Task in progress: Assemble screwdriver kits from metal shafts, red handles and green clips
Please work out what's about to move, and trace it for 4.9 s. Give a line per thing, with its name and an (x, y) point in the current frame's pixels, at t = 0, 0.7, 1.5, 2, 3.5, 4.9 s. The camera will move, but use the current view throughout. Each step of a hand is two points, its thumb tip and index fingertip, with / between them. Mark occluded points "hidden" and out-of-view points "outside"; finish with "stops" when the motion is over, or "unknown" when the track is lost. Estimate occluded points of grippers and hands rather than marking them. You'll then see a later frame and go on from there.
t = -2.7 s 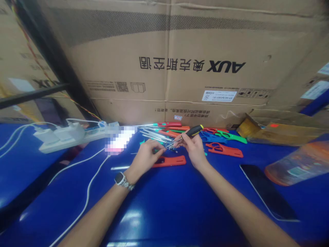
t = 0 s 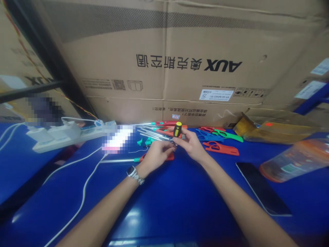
black and yellow screwdriver: (176, 134) (177, 137) (175, 136) (177, 136) (175, 138) (188, 166)
red handle with metal shaft: (152, 158) (152, 158) (153, 158) (153, 160) (153, 162) (157, 162)
left hand: (175, 148)/(176, 152) (175, 147)/(176, 150) (177, 146)/(176, 150) (171, 164)/(169, 160) (172, 162)/(167, 159) (160, 165)/(160, 160)
right hand: (172, 138)/(169, 133) (170, 142)/(168, 134) (173, 140)/(169, 134) (170, 140)/(179, 141) (168, 142)/(179, 141) (180, 158)/(186, 156)

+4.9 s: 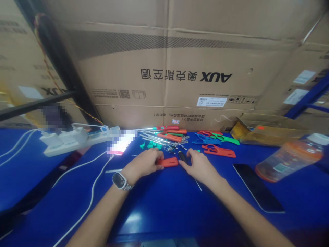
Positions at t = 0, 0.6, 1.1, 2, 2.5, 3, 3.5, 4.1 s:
black and yellow screwdriver: (188, 167) (206, 165) stops
red handle with metal shaft: (159, 164) (170, 135) (173, 132) stops
red handle shell half: (220, 152) (220, 152) (220, 152) (220, 152) (216, 148) (218, 145) (175, 159) (169, 163)
orange-red handle shell half: hidden hidden hidden hidden hidden hidden (174, 157) (168, 151)
left hand: (162, 167)/(162, 162) (171, 138)/(175, 130) (165, 132)/(172, 129) (174, 156)/(175, 156) (210, 151)/(210, 146) (211, 144)/(211, 141) (174, 164)/(173, 157) (163, 153)/(162, 144)
right hand: (181, 160)/(186, 158) (178, 141)/(173, 134) (178, 135)/(174, 130) (184, 152)/(182, 152) (222, 156)/(218, 145) (217, 147)/(212, 140) (176, 161)/(171, 156) (171, 152)/(168, 151)

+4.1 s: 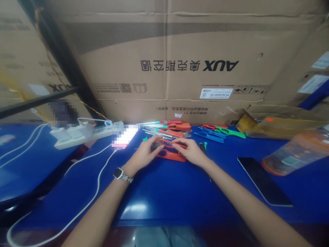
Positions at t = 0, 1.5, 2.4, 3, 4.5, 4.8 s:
orange-red handle shell half: (170, 144) (165, 136) (171, 130) hidden (170, 131) (170, 131)
metal shaft with wires: hidden hidden hidden (152, 132) (175, 101) (179, 94)
left hand: (164, 146)/(164, 138) (160, 143)/(158, 139) (162, 128)/(164, 125) (149, 138)/(150, 140) (163, 141)/(167, 137) (166, 139)/(166, 135)
right hand: (173, 145)/(170, 145) (176, 149)/(173, 149) (178, 134)/(177, 133) (161, 136)/(160, 136) (171, 105)/(173, 109) (175, 95)/(177, 101)

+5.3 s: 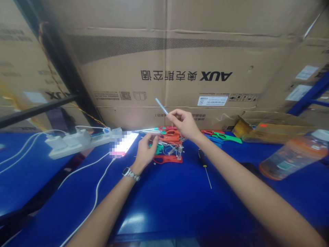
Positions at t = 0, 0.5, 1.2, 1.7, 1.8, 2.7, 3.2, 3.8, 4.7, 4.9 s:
metal shaft with wires: (164, 110) (158, 141) (148, 141) (147, 143) (148, 143) (152, 158) (149, 156) (155, 155) stops
left hand: (158, 137)/(160, 136) (157, 135)/(156, 140) (146, 138)/(145, 139) (147, 139)/(146, 141) (149, 138)/(147, 142) (146, 143)/(142, 146) (164, 161)/(164, 161) (169, 149)/(169, 151) (162, 143)/(165, 144) (160, 143)/(165, 145)
right hand: (166, 115)/(168, 120) (165, 143)/(165, 140) (180, 156)/(176, 153) (173, 158)/(176, 145) (173, 157)/(177, 142) (174, 169)/(174, 163) (177, 158)/(177, 157) (183, 149)/(181, 148) (174, 150)/(180, 150) (171, 153)/(177, 154)

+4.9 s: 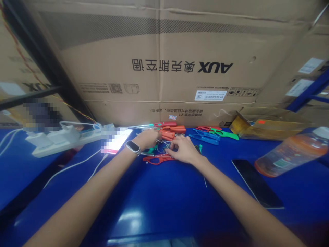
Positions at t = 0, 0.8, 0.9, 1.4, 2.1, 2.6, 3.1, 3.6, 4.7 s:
metal shaft with wires: hidden (151, 134) (152, 134) (149, 132) (148, 129) (152, 123) (150, 109) (145, 120) (137, 137)
left hand: (154, 140)/(160, 142) (160, 136)/(164, 134) (159, 136)/(164, 134) (160, 132)/(163, 130) (156, 127)/(157, 129) (157, 120)/(159, 121) (160, 104)/(163, 107) (153, 117)/(155, 119) (130, 141)/(134, 140)
right hand: (166, 151)/(172, 152) (177, 143)/(178, 143) (176, 140)/(179, 138) (178, 134)/(177, 135) (170, 157)/(172, 155) (171, 144)/(172, 145) (164, 133)/(167, 126) (167, 128)/(168, 129) (148, 149)/(145, 153)

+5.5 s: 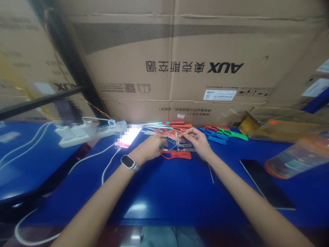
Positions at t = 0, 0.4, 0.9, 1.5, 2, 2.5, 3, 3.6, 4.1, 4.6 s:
red handle shell half: (176, 155) (176, 155) (176, 155) (176, 155) (176, 155) (176, 155) (172, 157) (173, 153) (169, 152) (169, 152)
metal shaft with wires: (159, 150) (159, 150) (151, 146) (151, 146) (151, 146) (153, 149) (154, 148) (152, 152) (150, 150) (149, 150)
left hand: (162, 148)/(167, 149) (162, 151)/(165, 150) (168, 147)/(170, 144) (177, 143)/(175, 148) (170, 137)/(168, 143) (164, 152)/(166, 152) (163, 149)/(164, 150) (162, 152)/(164, 153) (158, 152)/(163, 151) (159, 153)/(164, 153)
right hand: (183, 134)/(186, 136) (180, 146)/(181, 150) (168, 147)/(168, 135) (170, 149)/(170, 135) (174, 145)/(176, 149) (179, 149)/(180, 154) (177, 151)/(178, 154) (177, 151)/(178, 154) (175, 153)/(176, 155) (172, 152)/(173, 154)

